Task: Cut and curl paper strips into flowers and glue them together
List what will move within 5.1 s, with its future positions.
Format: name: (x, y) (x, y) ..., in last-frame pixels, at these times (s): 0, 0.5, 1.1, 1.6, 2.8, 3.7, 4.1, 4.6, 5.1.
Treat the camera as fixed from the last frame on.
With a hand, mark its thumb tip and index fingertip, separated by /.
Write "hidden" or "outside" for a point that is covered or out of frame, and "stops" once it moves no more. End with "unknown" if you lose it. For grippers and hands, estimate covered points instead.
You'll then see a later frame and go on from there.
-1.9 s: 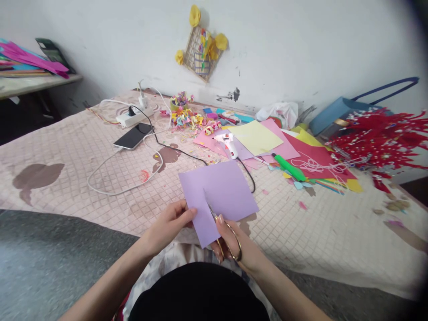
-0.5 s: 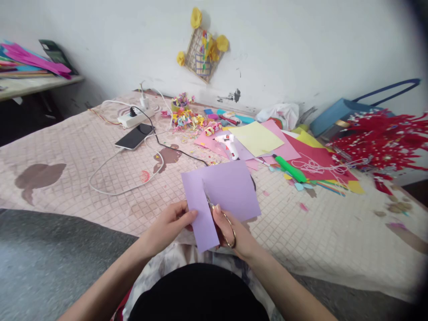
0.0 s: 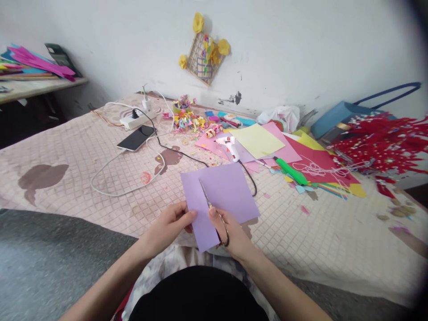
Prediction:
purple paper sheet: (231, 193) (232, 189) (233, 189) (221, 206) (275, 139) stops
purple paper strip: (199, 212) (201, 215) (198, 213) (192, 211) (214, 185) (202, 216) (202, 212) (219, 217) (218, 212)
gold-handled scissors: (213, 214) (213, 206) (209, 201) (238, 191) (309, 146) (269, 175) (274, 168) (267, 176) (267, 178)
left hand: (200, 212)/(199, 221) (201, 214)/(200, 225) (200, 214)/(199, 225) (194, 210)/(192, 221) (215, 185)/(210, 194) (198, 199)/(210, 200) (199, 189)/(206, 186) (212, 205)/(226, 200) (208, 199)/(221, 194)
right hand: (210, 205)/(199, 230) (209, 194)/(195, 221) (209, 189)/(202, 218) (229, 192)/(235, 199) (310, 131)/(309, 131) (264, 179)/(268, 184) (275, 174)/(274, 172) (270, 177)/(271, 179) (256, 159)/(256, 154)

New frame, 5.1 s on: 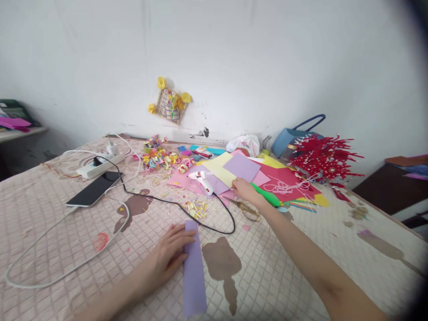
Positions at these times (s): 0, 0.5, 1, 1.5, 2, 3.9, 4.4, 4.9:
purple paper strip: (194, 269) (194, 267) (195, 264) (193, 263) (191, 251) hidden hidden hidden
white marker pen: (237, 190) (250, 184) (250, 191) (222, 222) (254, 194) (209, 160) (212, 155) (208, 159)
left hand: (181, 253)/(196, 243) (187, 240)/(200, 230) (197, 216)/(203, 211) (203, 226)/(202, 227) (197, 228)/(196, 234) unknown
right hand: (230, 188)/(230, 183) (255, 189)/(253, 191) (239, 192)/(238, 196) (209, 223)/(209, 227) (245, 184)/(239, 181) (205, 162)/(205, 160) (210, 157)/(210, 154) (204, 160)/(203, 158)

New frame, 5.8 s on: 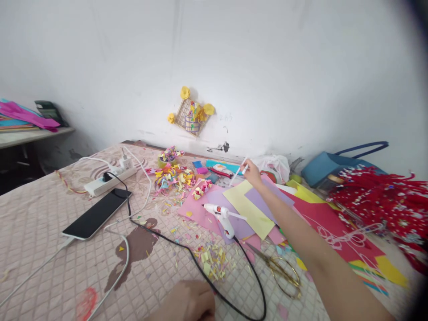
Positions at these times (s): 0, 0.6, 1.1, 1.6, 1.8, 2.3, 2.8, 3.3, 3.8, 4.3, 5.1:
white marker pen: (245, 169) (253, 166) (229, 170) (320, 177) (304, 246) outside outside outside outside outside outside
translucent hot glue stick: (238, 171) (240, 169) (221, 166) (296, 175) (271, 242) (221, 294) (175, 261) (170, 273) (161, 284) (169, 267) (218, 310)
left hand: (212, 315)/(208, 319) outside outside (207, 293)/(213, 300) (213, 284)/(215, 288) outside outside/(190, 316) outside/(186, 320) outside outside/(186, 319) outside
right hand: (241, 163)/(240, 161) (244, 160)/(243, 158) (223, 168)/(222, 165) (300, 166)/(300, 170) (277, 226)/(276, 228) (249, 320)/(245, 309) outside outside outside outside outside

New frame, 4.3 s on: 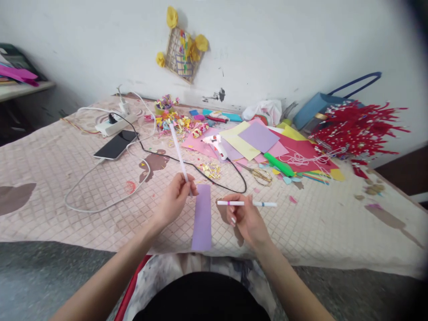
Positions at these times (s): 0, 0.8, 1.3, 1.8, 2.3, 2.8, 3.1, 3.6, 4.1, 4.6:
white marker pen: (246, 204) (228, 195) (224, 196) (238, 202) (232, 205) (247, 203) (246, 208) (242, 177) (231, 216) (235, 184)
translucent hot glue stick: (179, 156) (213, 175) (208, 179) (206, 182) (218, 197) (213, 182) (206, 173) (193, 161) (176, 156) (178, 152)
left hand: (191, 183)/(194, 182) (209, 200)/(207, 202) (204, 201)/(201, 205) (207, 205)/(205, 206) (215, 207)/(210, 213) (211, 200)/(202, 224) (206, 195)/(206, 214) (197, 188)/(205, 192) (198, 178)/(200, 180) (195, 175)/(197, 178)
right hand: (246, 194)/(227, 201) (224, 192)/(219, 196) (225, 194)/(220, 196) (231, 197)/(227, 194) (227, 195)/(217, 204) (246, 189)/(241, 206) (232, 190)/(228, 186) (236, 170)/(236, 164) (218, 202)/(211, 195) (221, 186)/(216, 185)

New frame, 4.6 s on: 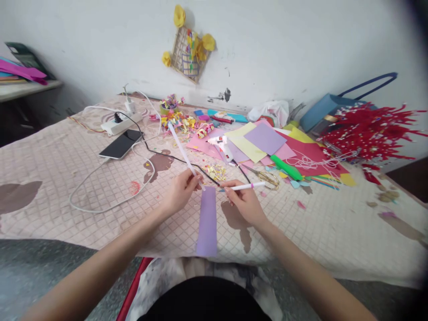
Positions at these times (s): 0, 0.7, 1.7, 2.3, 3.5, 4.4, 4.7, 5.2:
white marker pen: (242, 187) (228, 175) (231, 179) (225, 180) (229, 187) (233, 190) (231, 192) (225, 194)
translucent hot glue stick: (183, 152) (193, 169) (194, 182) stops
left hand: (200, 176)/(202, 180) (193, 193)/(197, 204) (195, 203)/(196, 221) stops
right hand: (227, 189)/(222, 188) (215, 184)/(215, 187) (216, 184)/(216, 186) (213, 187)/(213, 189) (214, 193)/(214, 196) (218, 194)/(219, 198) (216, 199)/(216, 202) (212, 200)/(213, 204)

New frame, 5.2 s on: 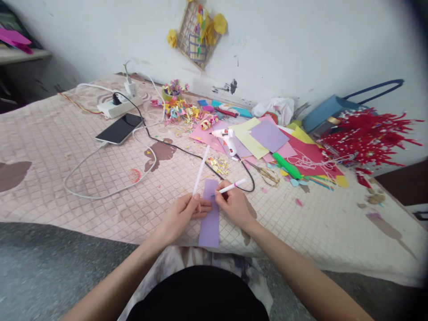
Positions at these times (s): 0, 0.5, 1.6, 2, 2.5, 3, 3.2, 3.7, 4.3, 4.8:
white marker pen: (229, 187) (243, 190) (230, 198) (240, 204) (234, 208) (249, 204) (244, 216) (237, 221) (258, 214) (232, 247)
translucent hot glue stick: (201, 173) (195, 172) (197, 181) (197, 182) (197, 182) (195, 180) (193, 184) (194, 187) (193, 187) (191, 187)
left hand: (203, 193)/(200, 210) (198, 195)/(200, 213) (197, 204)/(203, 219) (198, 205)/(205, 218) (197, 206)/(204, 217) (196, 205)/(204, 217) (192, 209)/(200, 226) (194, 212)/(201, 225) (194, 211)/(199, 229) (191, 210)/(201, 224)
right hand: (216, 193)/(217, 197) (227, 192)/(228, 197) (215, 204)/(216, 207) (221, 208)/(222, 213) (216, 213)/(217, 216) (229, 206)/(231, 212) (223, 221)/(224, 226) (217, 227)/(218, 231) (238, 208)/(234, 205) (216, 254)/(218, 236)

